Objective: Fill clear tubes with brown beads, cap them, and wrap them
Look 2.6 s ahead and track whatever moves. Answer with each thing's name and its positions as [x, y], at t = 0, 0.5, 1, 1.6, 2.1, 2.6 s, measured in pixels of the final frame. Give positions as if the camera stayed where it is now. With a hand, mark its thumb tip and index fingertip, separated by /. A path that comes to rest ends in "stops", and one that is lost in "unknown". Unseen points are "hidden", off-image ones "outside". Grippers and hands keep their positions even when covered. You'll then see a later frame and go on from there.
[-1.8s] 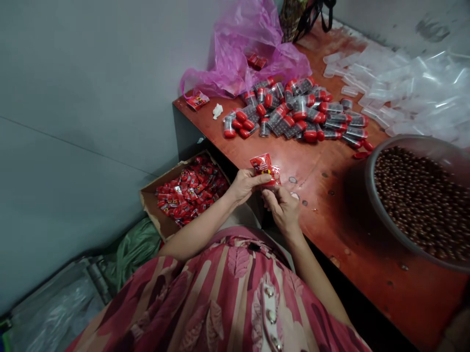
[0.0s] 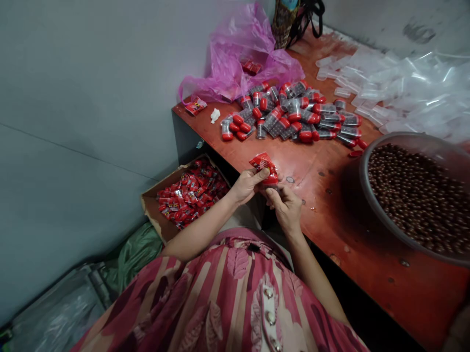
bead-filled tube with red cap: [269, 190] [270, 190] [270, 187] [266, 186] [261, 184] [267, 181]
left hand: [268, 169]/[276, 175] [275, 176]/[278, 175] [273, 176]/[276, 179] [274, 179]/[277, 179] [269, 177]/[272, 178] [271, 181]/[270, 188]

